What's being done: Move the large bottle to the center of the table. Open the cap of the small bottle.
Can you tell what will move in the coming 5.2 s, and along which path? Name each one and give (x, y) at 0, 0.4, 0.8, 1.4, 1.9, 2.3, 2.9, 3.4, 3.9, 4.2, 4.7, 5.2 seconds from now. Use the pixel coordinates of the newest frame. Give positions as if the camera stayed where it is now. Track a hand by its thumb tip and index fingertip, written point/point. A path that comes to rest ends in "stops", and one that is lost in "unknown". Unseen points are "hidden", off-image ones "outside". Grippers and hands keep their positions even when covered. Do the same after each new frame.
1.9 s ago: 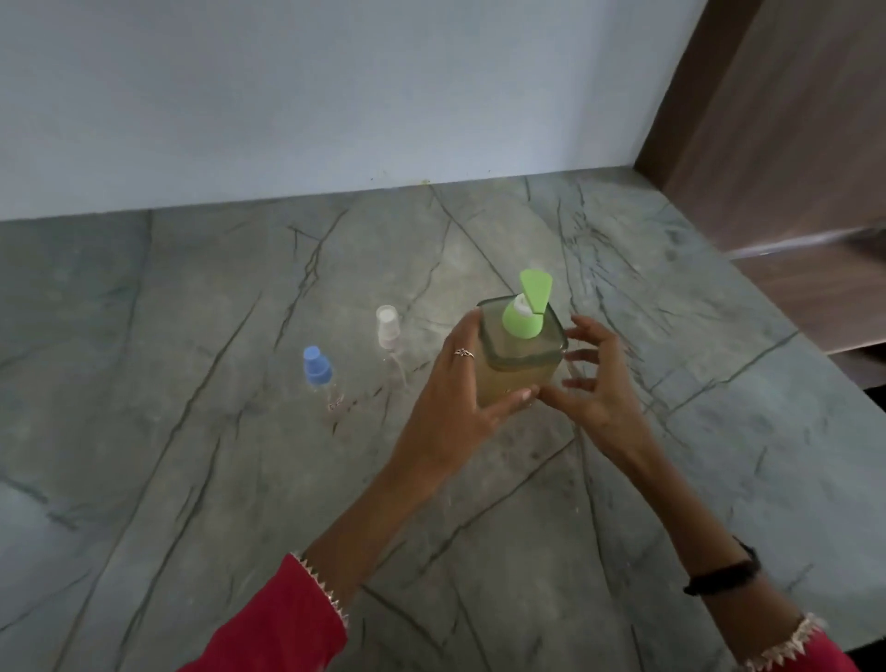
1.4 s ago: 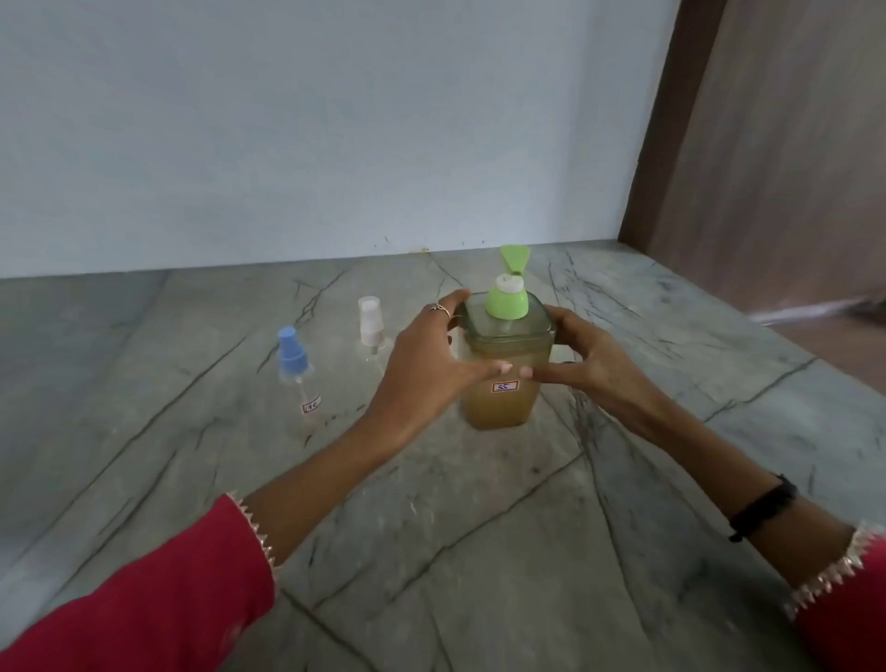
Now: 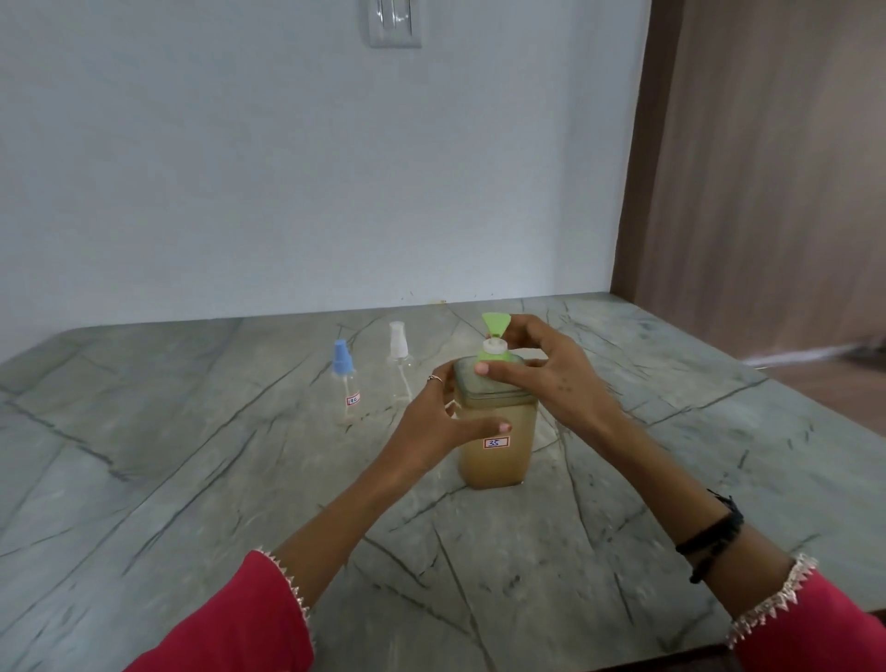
large soap bottle with green pump: (494, 421) (496, 414) (496, 412) (507, 405) stops
small clear plain bottle: (401, 380) (401, 380) (401, 380) (401, 380) (401, 380) (401, 380) (401, 380) (409, 392) (404, 445) (406, 452) (414, 456) (416, 456)
white spray cap with tube: (399, 341) (399, 341) (399, 341) (399, 341) (399, 341) (399, 341) (399, 341) (407, 351) (401, 394) (404, 400) (412, 403) (414, 402)
left hand: (514, 430)/(475, 364) (513, 423)/(476, 359) (498, 420)/(494, 361) (526, 426)/(480, 355) (526, 419)/(495, 352) (467, 410)/(428, 354) (407, 385)/(399, 375) (408, 399)/(393, 377) (418, 440)/(394, 425) (425, 449)/(400, 422) (429, 454)/(413, 424) (434, 459)/(419, 424)
right hand: (477, 362)/(486, 325) (474, 365)/(480, 334) (507, 397)/(497, 339) (506, 396)/(501, 329) (498, 394)/(512, 338) (512, 323)/(519, 310) (403, 380)/(431, 364) (400, 400)/(419, 369) (393, 428)/(413, 396) (383, 414)/(405, 396) (381, 417)/(422, 348) (384, 423)/(428, 358)

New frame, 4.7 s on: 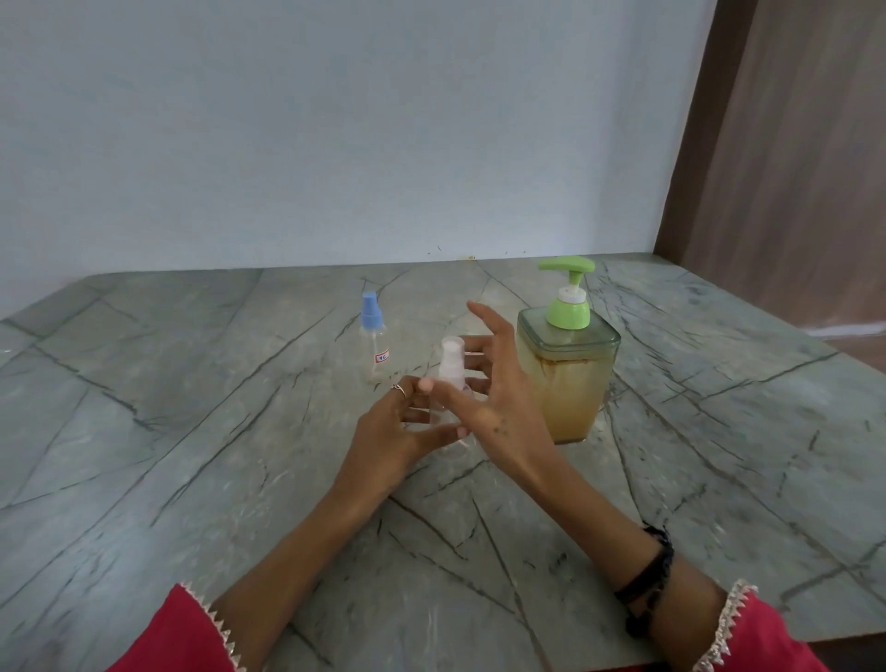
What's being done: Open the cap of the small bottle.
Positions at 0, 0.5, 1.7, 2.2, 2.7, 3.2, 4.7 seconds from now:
small clear plain bottle: (448, 420) (451, 419) (449, 419) (435, 413) (434, 414) (430, 400) (430, 397)
white spray cap with tube: (451, 363) (454, 363) (460, 364) (470, 367) (476, 366) (521, 341) (438, 347)
left hand: (467, 419)/(448, 386) (471, 424)/(455, 387) (468, 424)/(452, 376) (464, 422)/(449, 374) (462, 420)/(447, 371) (446, 411)/(432, 374) (448, 407)/(418, 375)
right hand: (418, 378)/(465, 302) (420, 384)/(471, 314) (437, 382)/(468, 328) (435, 383)/(480, 327) (444, 375)/(485, 323) (488, 346)/(535, 311) (435, 360)/(437, 337)

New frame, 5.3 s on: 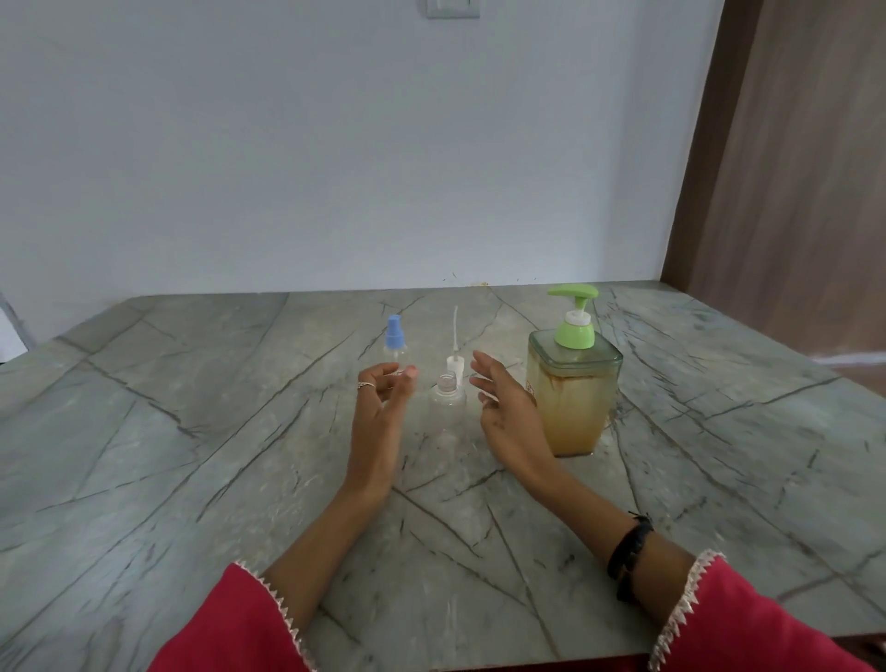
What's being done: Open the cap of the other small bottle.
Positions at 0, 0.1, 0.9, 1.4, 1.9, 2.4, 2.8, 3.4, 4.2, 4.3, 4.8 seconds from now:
small clear plain bottle: (448, 409) (448, 409) (448, 409) (435, 413) (410, 408) (384, 403) stops
small clear bottle with red label: (397, 359) (397, 359) (391, 393) (402, 419) (409, 420) (468, 439) (462, 425) (463, 419) (456, 421) stops
blue spray cap with tube: (395, 333) (395, 333) (387, 351) (393, 368) (400, 368) (464, 391) (466, 381) (465, 373) (468, 378) (468, 373) (469, 366)
left hand: (416, 369)/(402, 364) (409, 373)/(386, 368) (397, 390)/(376, 373) (410, 417)/(391, 396) (418, 413)/(394, 388) (481, 432)/(450, 407) (480, 419)/(456, 393) (475, 417)/(462, 388) (469, 416)/(462, 386) stops
right hand: (493, 409)/(474, 355) (493, 404)/(469, 355) (428, 419)/(456, 360) (413, 431)/(423, 392) (424, 433)/(404, 394) (493, 368)/(468, 361) (443, 392)/(459, 363) (451, 389)/(474, 341) (446, 391)/(473, 341) (456, 389)/(473, 342) (459, 383)/(478, 339)

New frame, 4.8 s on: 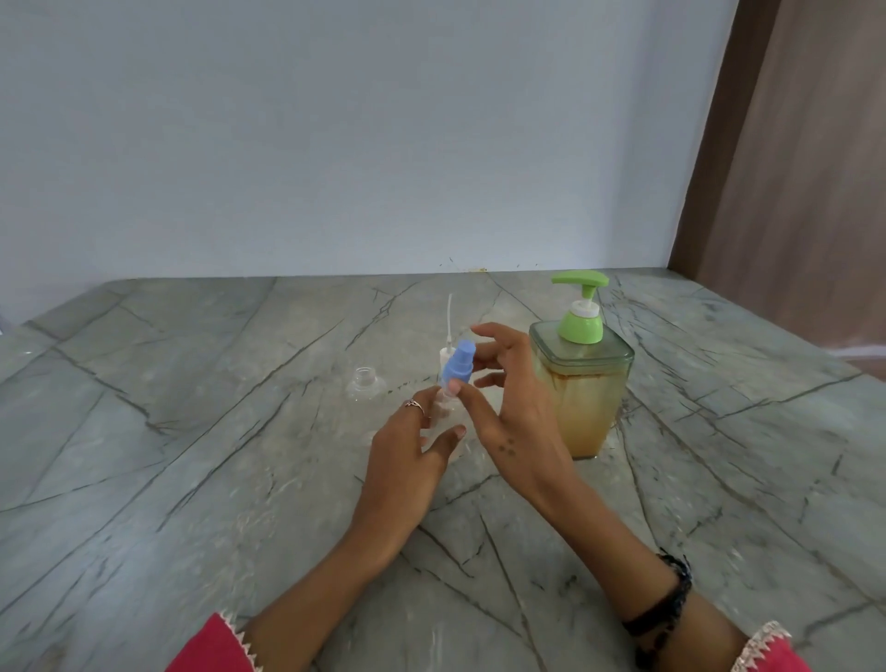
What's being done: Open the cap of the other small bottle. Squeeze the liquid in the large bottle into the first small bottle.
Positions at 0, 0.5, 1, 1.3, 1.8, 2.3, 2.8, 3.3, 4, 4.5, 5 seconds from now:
small clear bottle with red label: (440, 423) (427, 416) (425, 418) (428, 417) (433, 412) (431, 413) (435, 414) (474, 404) (517, 321) (530, 313) (528, 315)
blue spray cap with tube: (460, 363) (488, 352) (452, 398) (451, 398) (451, 394) (452, 390) hidden hidden hidden hidden hidden
left hand: (464, 414)/(453, 375) (449, 417)/(438, 411) (448, 421)/(434, 413) (452, 420)/(441, 412) (454, 415)/(442, 400) (454, 415)/(440, 400) (459, 418)/(442, 401) (496, 408)/(483, 382) (531, 333)/(527, 323) (555, 317)/(537, 310) (553, 318)/(537, 307)
right hand: (449, 381)/(470, 332) (474, 366)/(487, 340) (460, 397)/(453, 390) (446, 396)/(440, 393) (443, 397)/(439, 387) (456, 396)/(449, 391) (461, 391)/(453, 390) (571, 352)/(574, 345) (556, 320)/(582, 267) (560, 317)/(576, 274) (561, 313)/(578, 278)

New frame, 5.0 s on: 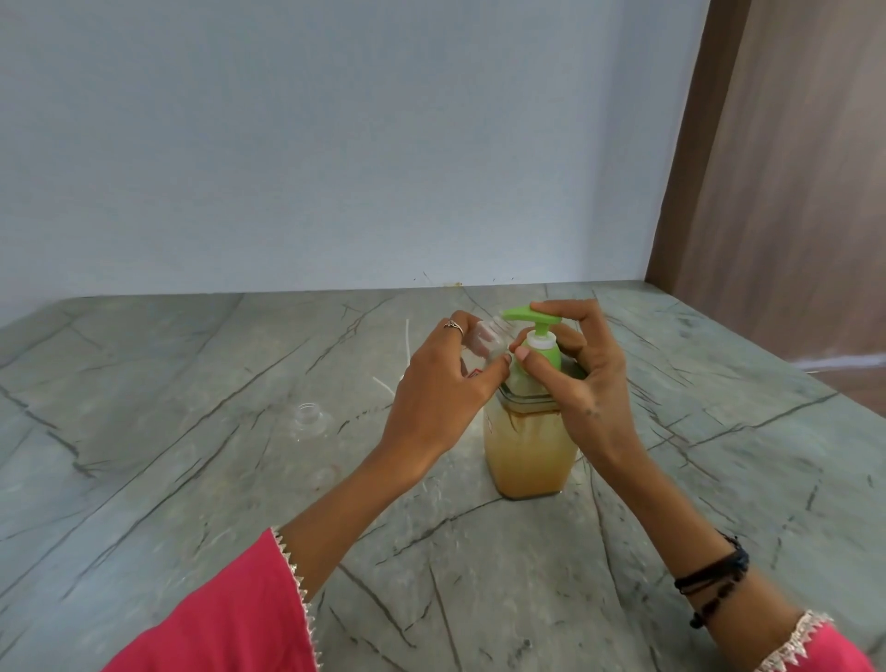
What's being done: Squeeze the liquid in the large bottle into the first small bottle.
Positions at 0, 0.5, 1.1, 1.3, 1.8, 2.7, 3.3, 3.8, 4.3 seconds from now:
left hand: (510, 348)/(494, 336) (510, 350)/(491, 335) (511, 353)/(492, 340) (511, 352)/(493, 335) (511, 351)/(494, 339) (509, 350)/(495, 338) (516, 344)/(496, 333) (519, 350)/(493, 339) (497, 340)/(494, 318)

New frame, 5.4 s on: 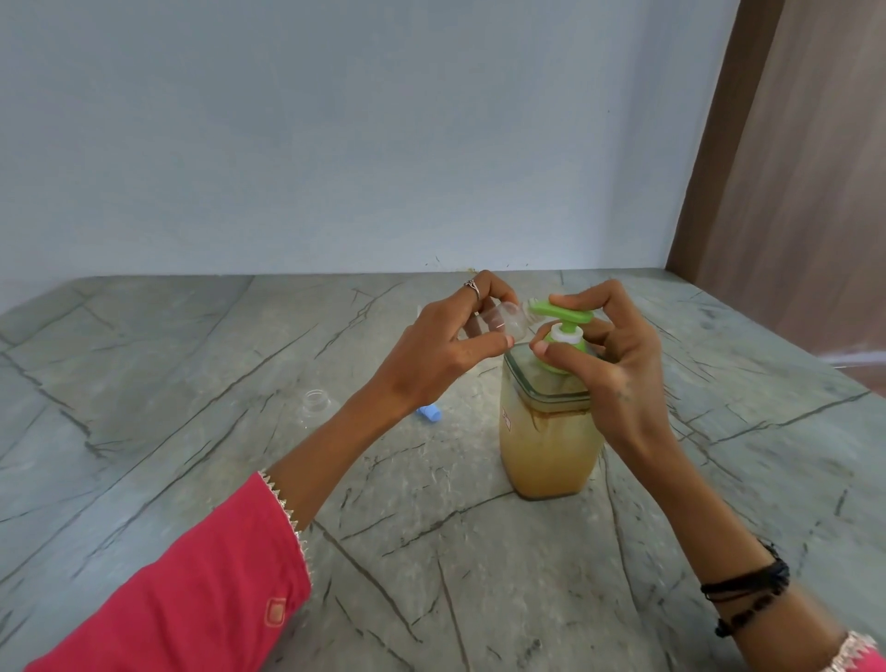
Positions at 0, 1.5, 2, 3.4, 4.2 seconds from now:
right hand: (533, 342)/(557, 312) (536, 342)/(556, 308) (534, 340)/(555, 288) (540, 344)/(552, 300) (532, 353)/(563, 258)

